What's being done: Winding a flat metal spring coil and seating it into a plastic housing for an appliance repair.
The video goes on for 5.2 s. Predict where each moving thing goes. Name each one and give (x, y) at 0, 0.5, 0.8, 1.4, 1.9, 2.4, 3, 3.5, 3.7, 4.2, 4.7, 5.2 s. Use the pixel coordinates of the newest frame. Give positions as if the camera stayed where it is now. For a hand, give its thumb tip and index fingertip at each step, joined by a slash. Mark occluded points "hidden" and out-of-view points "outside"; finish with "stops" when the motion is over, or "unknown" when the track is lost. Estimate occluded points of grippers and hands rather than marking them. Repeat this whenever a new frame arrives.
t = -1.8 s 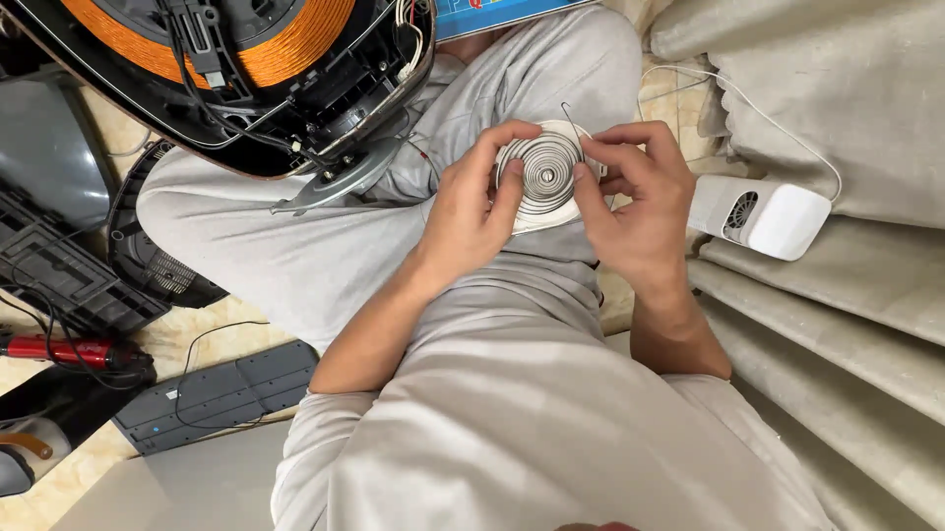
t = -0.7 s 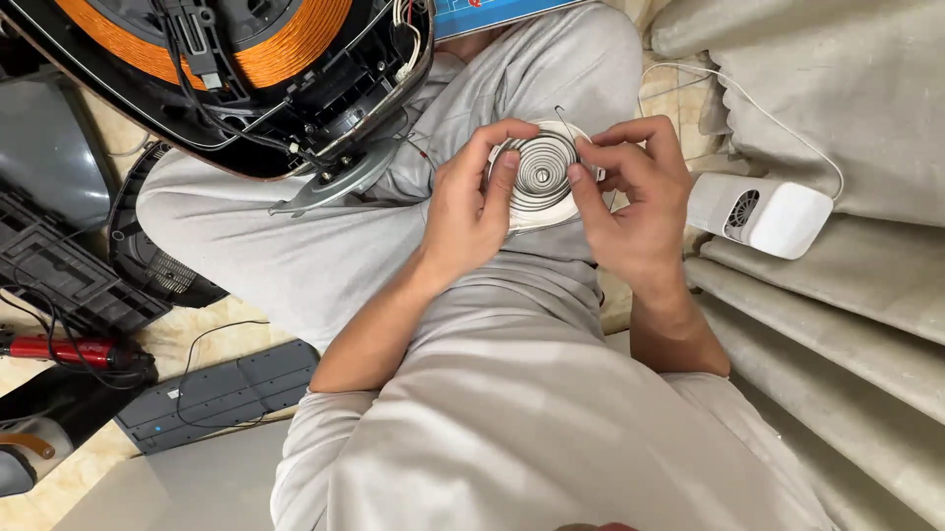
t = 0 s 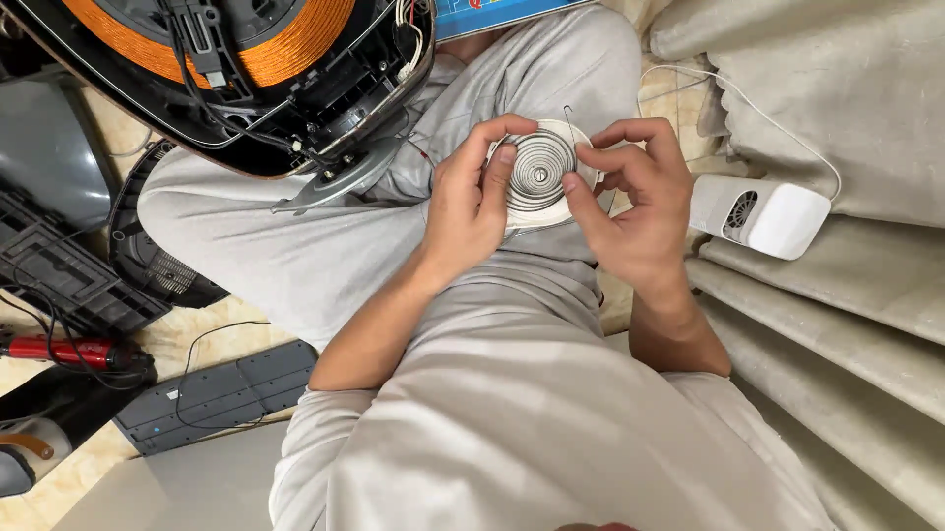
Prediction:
flat metal spiral spring: (539, 171) (539, 174) (542, 171) (540, 171) (534, 197) (545, 159) (537, 157) (526, 156) (519, 155) (509, 158) (523, 154) (519, 157)
round white plastic housing: (542, 176) (542, 178) (545, 175) (542, 173) (534, 198) (546, 173) (534, 153) (530, 145) (530, 144) (526, 137) (535, 144) (535, 148)
left hand: (501, 148)/(530, 127) (508, 147)/(532, 132) (506, 147)/(531, 125) (500, 144)/(532, 123) (527, 146)/(526, 139) (549, 180)/(509, 127) (523, 160)/(490, 110) (525, 150)/(516, 118) (522, 150)/(515, 122) (517, 149)/(510, 122) (527, 152)/(516, 126) (527, 155)/(516, 129)
right hand: (575, 167)/(578, 145) (573, 170)/(575, 151) (579, 167)/(587, 148) (582, 167)/(577, 163) (570, 183)/(564, 171) (587, 153)/(586, 145) (579, 164)/(590, 170) (562, 178)/(587, 180) (559, 182)/(579, 181) (537, 199)/(553, 206) (561, 173)/(581, 179) (555, 183)/(590, 190)

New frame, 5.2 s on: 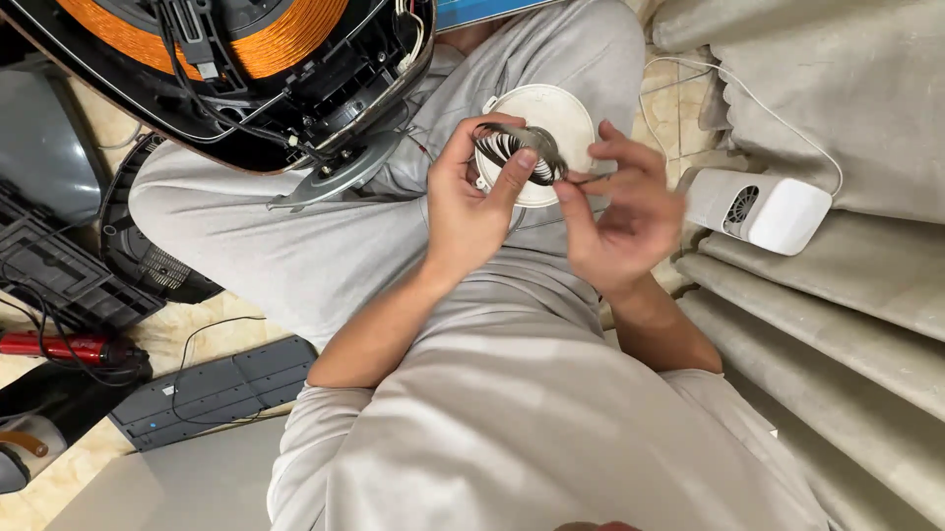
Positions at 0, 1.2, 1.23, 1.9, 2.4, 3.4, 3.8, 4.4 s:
flat metal spiral spring: (520, 152) (549, 156) (549, 155) (550, 158) (550, 162) (546, 161) (539, 158) (543, 154)
round white plastic housing: (536, 143) (553, 164) (553, 164) (553, 159) (554, 160) (551, 160) (545, 155) (547, 153)
left hand: (527, 150)/(517, 123) (551, 165)/(541, 114) (550, 166)/(540, 114) (530, 159)/(546, 116) (512, 159)/(544, 113) (530, 169)/(540, 115) (541, 160)/(525, 110) (543, 163)/(526, 114)
right hand: (557, 179)/(592, 187) (583, 144)/(578, 144) (583, 144)/(578, 144) (584, 146)/(584, 114) (584, 150)/(572, 122) (583, 152)/(568, 127) (584, 140)/(575, 117) (594, 141)/(620, 116)

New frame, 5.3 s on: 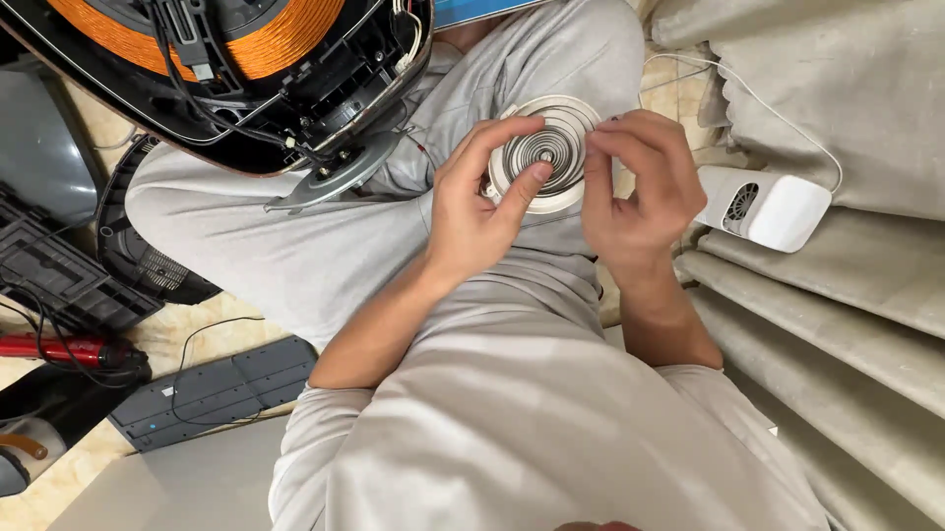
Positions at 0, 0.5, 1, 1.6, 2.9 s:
left hand: (544, 163)/(535, 121) (546, 161)/(537, 113) (547, 169)/(509, 130) (538, 154)/(496, 89) (541, 168)/(504, 83)
right hand: (599, 128)/(591, 133) (598, 127)/(625, 116) (594, 130)/(609, 143) (592, 121)/(602, 135) (589, 131)/(585, 151)

